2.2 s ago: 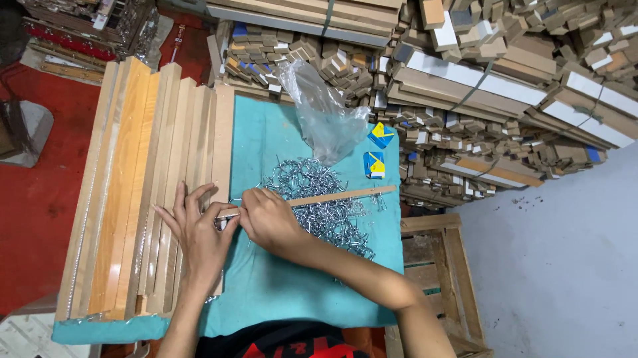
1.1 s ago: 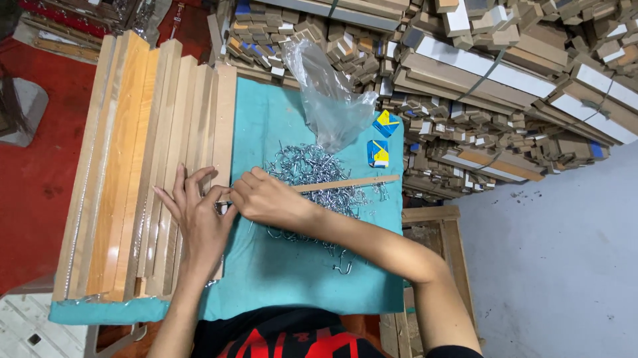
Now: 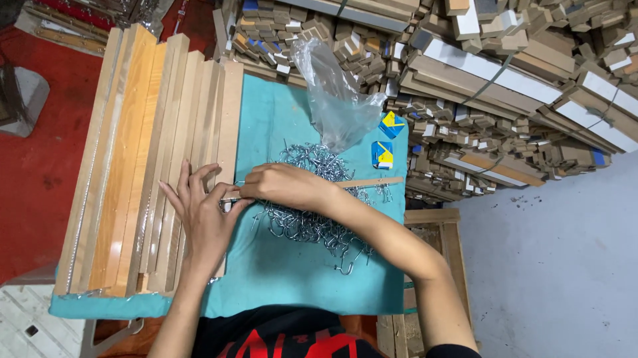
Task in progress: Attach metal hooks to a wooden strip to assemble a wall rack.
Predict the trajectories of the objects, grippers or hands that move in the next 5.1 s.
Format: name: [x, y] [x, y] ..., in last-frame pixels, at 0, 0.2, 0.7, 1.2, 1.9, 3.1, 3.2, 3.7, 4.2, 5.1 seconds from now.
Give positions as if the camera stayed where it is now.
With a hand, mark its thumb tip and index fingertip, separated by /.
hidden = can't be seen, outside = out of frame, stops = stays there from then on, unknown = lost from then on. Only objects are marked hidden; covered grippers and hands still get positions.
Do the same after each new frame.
right hand: [250, 199]/[248, 198] [250, 199]/[248, 196] [255, 192]/[254, 191] [243, 196]/[253, 196] [249, 189]/[249, 190] [244, 195]/[253, 189] [242, 197]/[251, 189] [246, 193]/[256, 192] [244, 196]/[250, 191] [246, 187]/[253, 190]

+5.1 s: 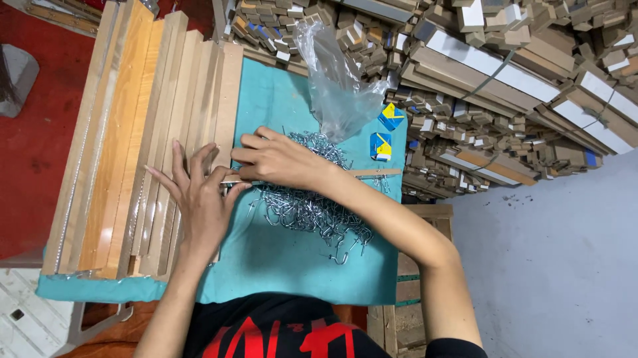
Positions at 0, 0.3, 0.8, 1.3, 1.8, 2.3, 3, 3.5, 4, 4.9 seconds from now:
left hand: [248, 189]/[234, 177] [248, 188]/[233, 177] [244, 188]/[235, 177] [243, 180]/[230, 171] [246, 173]/[228, 167] [249, 172]/[234, 163] [251, 171]/[228, 164] [246, 173]/[227, 166] [251, 176]/[227, 167] [254, 177]/[228, 170]
right hand: [245, 171]/[252, 174] [244, 176]/[246, 174] [244, 178]/[251, 175] [274, 173]/[272, 165] [273, 178]/[266, 161] [272, 175]/[265, 158] [259, 163]/[257, 158] [239, 160]/[252, 163] [244, 170]/[244, 169] [246, 175]/[249, 169]

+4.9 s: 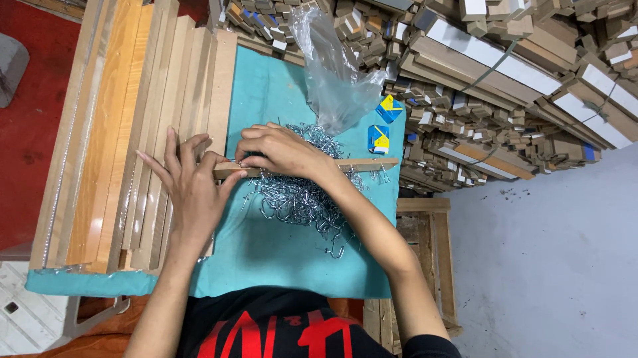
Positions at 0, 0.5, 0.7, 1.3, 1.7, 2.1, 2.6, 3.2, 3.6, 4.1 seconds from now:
wooden strip with metal hooks: [305, 167] [305, 167] [305, 167] [306, 167] [307, 168] [306, 166] [294, 166] stops
left hand: [248, 171]/[221, 164] [246, 170]/[223, 163] [246, 170]/[223, 164] [247, 170]/[222, 163] [246, 171]/[220, 162] [245, 171]/[218, 156] [234, 180]/[219, 152] [234, 175]/[225, 139] [273, 178]/[268, 147] [259, 214]/[258, 188]
right hand: [240, 168]/[242, 162] [237, 160]/[243, 162] [237, 162]/[246, 160] [249, 162]/[253, 159] [291, 170]/[292, 160] [308, 170]/[313, 153] [306, 176]/[315, 154] [307, 177]/[320, 149] [322, 174]/[328, 166] [358, 171]/[361, 174]

